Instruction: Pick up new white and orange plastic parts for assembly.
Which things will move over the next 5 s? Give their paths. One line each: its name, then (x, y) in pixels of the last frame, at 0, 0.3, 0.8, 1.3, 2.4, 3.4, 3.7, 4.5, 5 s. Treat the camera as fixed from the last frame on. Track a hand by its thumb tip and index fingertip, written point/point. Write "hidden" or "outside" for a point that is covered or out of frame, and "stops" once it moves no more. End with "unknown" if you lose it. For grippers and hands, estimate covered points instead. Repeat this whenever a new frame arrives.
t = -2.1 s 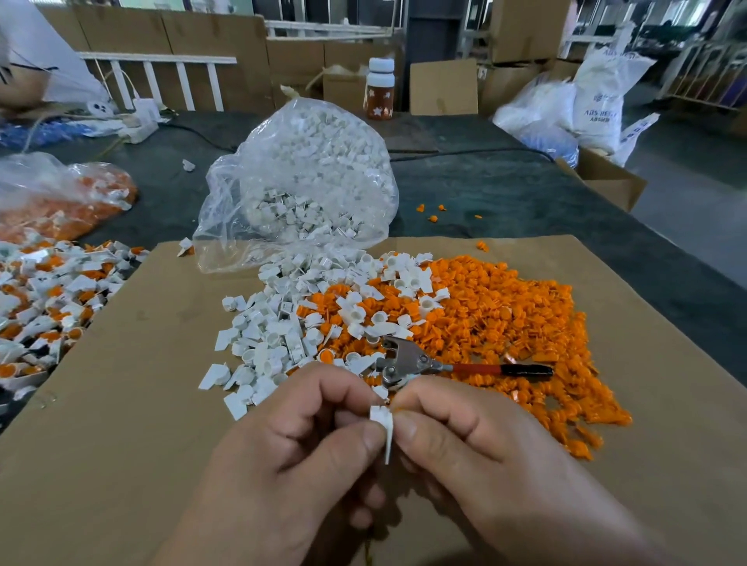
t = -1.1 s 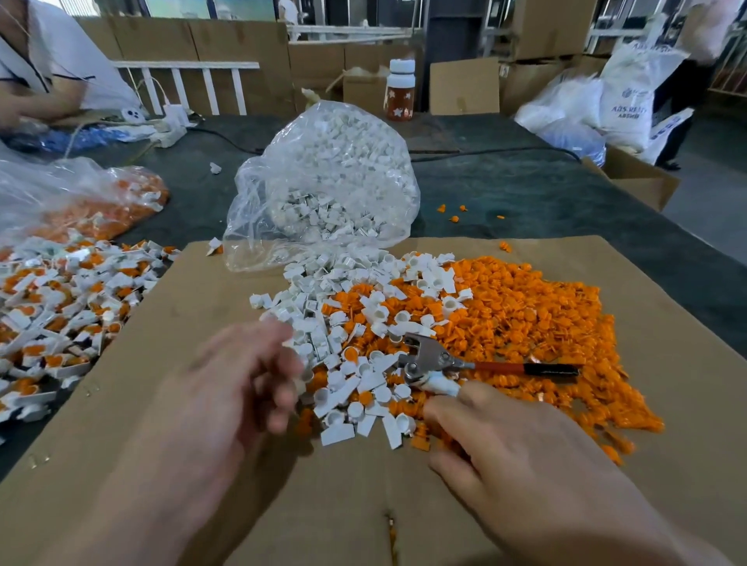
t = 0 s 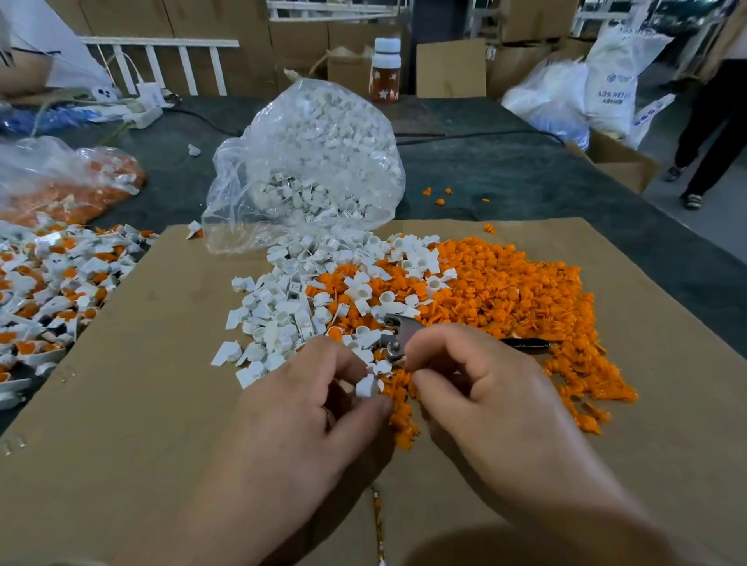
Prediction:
white plastic clip: (366, 386) (382, 377) (379, 381) (348, 357) (362, 360) (371, 365) (371, 366) (374, 380) (369, 385)
orange plastic insert: hidden (428, 369) (420, 362) (429, 361) (432, 345) (426, 345) (407, 361) (388, 383) (386, 396)
left hand: (394, 413)/(369, 369) (382, 394)/(391, 360) (372, 388)/(382, 355) (371, 364)/(383, 366) (368, 383)/(363, 376) (388, 393)/(383, 361) (402, 401)/(381, 364) (391, 408)/(388, 384) (401, 404)/(387, 399)
right hand: (416, 371)/(401, 363) (433, 359)/(411, 341) (416, 370)/(396, 340) (427, 370)/(404, 355) (430, 351)/(407, 349) (431, 348)/(415, 352) (419, 364)/(403, 356) (393, 383)/(387, 384) (391, 409)/(374, 401)

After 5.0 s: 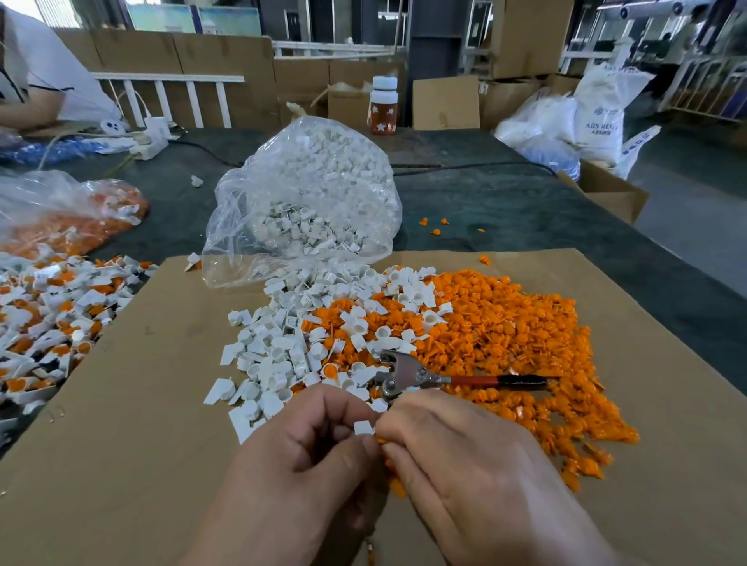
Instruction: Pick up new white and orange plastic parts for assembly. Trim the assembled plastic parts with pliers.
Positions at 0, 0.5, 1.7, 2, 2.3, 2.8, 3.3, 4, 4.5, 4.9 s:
red-handled cutting pliers: (433, 378) (433, 378) (433, 378) (433, 378) (426, 389) (432, 393) (438, 383) (415, 408) (413, 416) (421, 422)
white plastic clip: (364, 428) (359, 423) (361, 423) (358, 418) (331, 393) (332, 392) (332, 390) (329, 384) (335, 392) (340, 394)
orange plastic insert: (381, 441) (381, 432) (375, 433) (374, 427) (341, 397) (342, 397) (342, 395) (341, 389) (347, 402) (353, 403)
left hand: (397, 450)/(382, 445) (367, 447)/(371, 412) (369, 452)/(376, 430) (382, 447)/(377, 426) (347, 419)/(343, 400) (338, 417)/(344, 396) (345, 425)/(342, 398) (332, 408)/(339, 386) (341, 420)/(344, 386) (340, 420)/(345, 387)
right hand: (386, 455)/(368, 446) (384, 443)/(366, 421) (382, 444)/(371, 427) (381, 440)/(372, 422) (438, 410)/(447, 329) (427, 417)/(428, 352) (454, 400)/(446, 367) (422, 440)/(426, 403) (425, 450)/(414, 396) (408, 450)/(437, 428)

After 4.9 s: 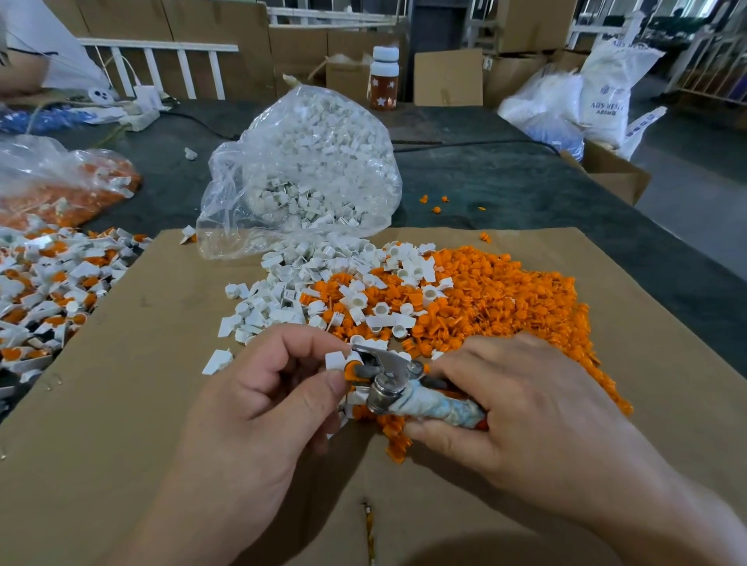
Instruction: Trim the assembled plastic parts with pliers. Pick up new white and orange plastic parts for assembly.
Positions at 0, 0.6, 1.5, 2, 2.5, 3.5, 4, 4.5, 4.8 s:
red-handled cutting pliers: (420, 390) (417, 390) (434, 352) stops
white plastic clip: (340, 362) (332, 356) (379, 394) (382, 398) (375, 387) hidden hidden hidden hidden
left hand: (340, 386)/(345, 355) (331, 368)/(336, 352) (382, 386)/(385, 383) (383, 412)/(379, 411) (374, 404)/(372, 398) unknown
right hand: (408, 416)/(435, 397) (402, 423)/(435, 401) (390, 392)/(402, 402) (388, 399)/(395, 411) (380, 406)/(379, 392) (369, 445)/(413, 397) (356, 457)/(374, 365) (399, 415)/(400, 403) (381, 415)/(389, 400)

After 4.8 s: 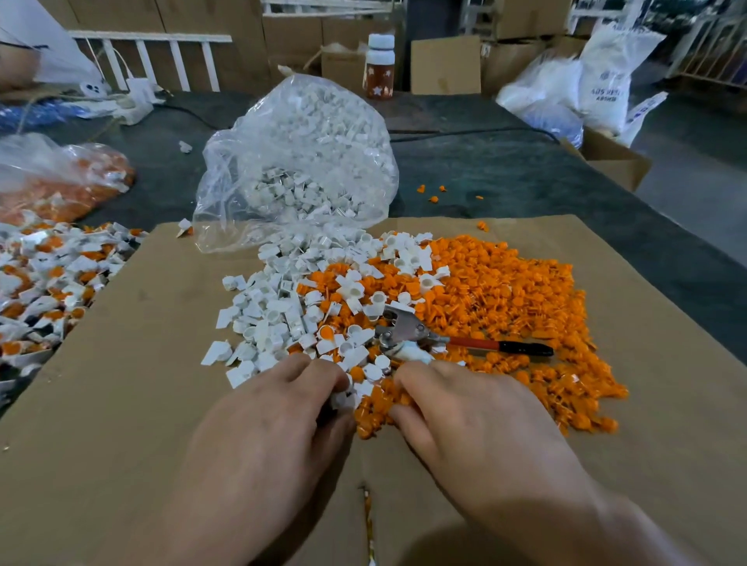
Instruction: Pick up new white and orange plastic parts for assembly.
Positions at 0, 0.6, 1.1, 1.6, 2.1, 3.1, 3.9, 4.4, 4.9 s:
white plastic clip: (342, 399) (350, 382) (347, 370) (337, 356) (350, 371) (365, 377) (359, 375) (372, 393) (372, 393)
orange plastic insert: hidden (405, 372) (384, 372) (390, 367) (381, 376) (380, 387) (372, 386) (387, 410) (386, 413)
left hand: (358, 416)/(354, 400) (361, 386)/(350, 349) (390, 417)/(366, 388) (356, 381)/(339, 382) (384, 403)/(356, 390) (384, 411)/(369, 381) (388, 410)/(368, 383) (394, 433)/(384, 384) (390, 421)/(381, 392)
right hand: (378, 401)/(386, 387) (388, 384)/(380, 366) (390, 391)/(370, 344) (391, 376)/(378, 348) (386, 394)/(378, 381) (380, 395)/(369, 382) (376, 392)/(367, 384) (384, 400)/(370, 367) (379, 399)/(371, 382)

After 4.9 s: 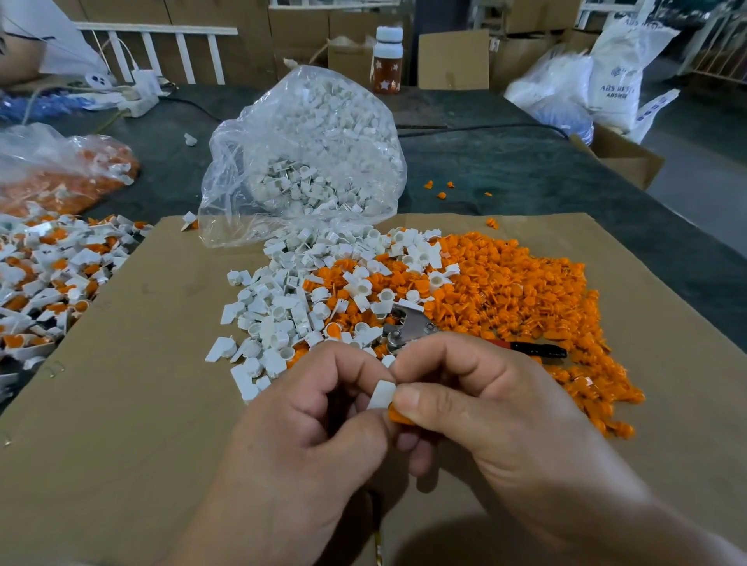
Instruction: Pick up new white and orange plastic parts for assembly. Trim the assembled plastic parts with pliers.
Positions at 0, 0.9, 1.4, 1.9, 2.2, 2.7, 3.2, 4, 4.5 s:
red-handled cutting pliers: (423, 328) (436, 350) (417, 349) (409, 352) (405, 359) (411, 374) (412, 379) (406, 370) (426, 355)
white plastic clip: (383, 394) (329, 341) (315, 328) (314, 329) (316, 331) (330, 340) (330, 342) (322, 334) (357, 371)
orange plastic insert: (398, 415) (337, 344) (328, 332) (328, 335) (330, 338) (343, 350) (342, 351) (334, 342) (368, 376)
left hand: (402, 424)/(391, 393) (339, 370)/(348, 339) (326, 354)/(330, 326) (325, 354)/(333, 328) (327, 359)/(335, 333) (341, 371)/(346, 345) (329, 364)/(341, 341) (327, 348)/(330, 333) (352, 383)/(364, 376)
right hand: (391, 401)/(382, 383) (446, 397)/(445, 323) (456, 387)/(438, 351) (451, 399)/(420, 344) (450, 404)/(416, 340) (444, 410)/(431, 381) (455, 417)/(457, 412) (434, 410)/(435, 392) (421, 398)/(438, 335)

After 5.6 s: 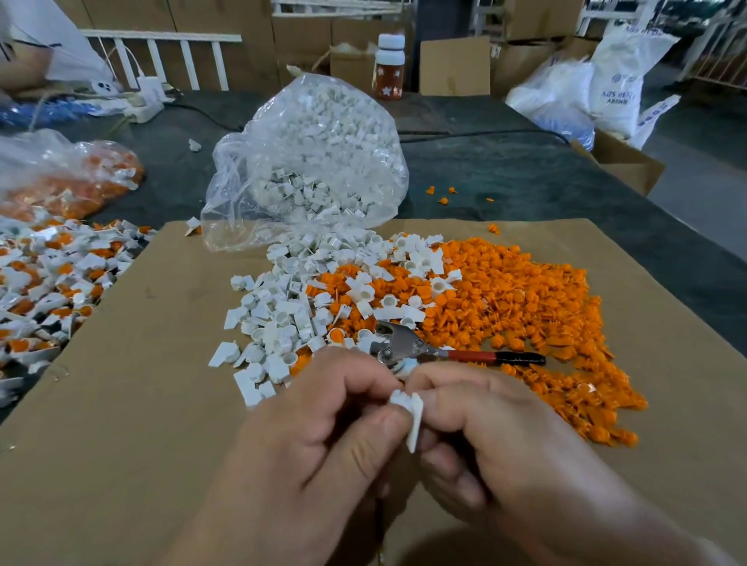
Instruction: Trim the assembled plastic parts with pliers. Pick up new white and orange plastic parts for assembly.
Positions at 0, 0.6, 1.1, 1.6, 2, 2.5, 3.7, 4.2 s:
white plastic clip: (411, 415) (404, 412) (353, 358) hidden hidden hidden hidden hidden
white plastic clip: hidden hidden hidden (253, 395) (271, 392) (311, 361) (313, 386) (333, 366)
orange plastic insert: hidden hidden hidden hidden hidden (409, 388) (409, 384) (410, 372)
left hand: (408, 422)/(400, 401) (403, 421)/(392, 407) (336, 359)/(344, 396) (225, 292)/(238, 309) (287, 400)/(284, 376) (311, 372)/(312, 368) (328, 408)/(316, 389) (326, 358)/(330, 368)
right hand: (412, 424)/(424, 456) (404, 409)/(413, 456) (386, 427)/(414, 426) (361, 449)/(364, 382) (387, 417)/(407, 423) (415, 380)/(393, 369) (408, 383)/(388, 387) (414, 374)/(392, 360)

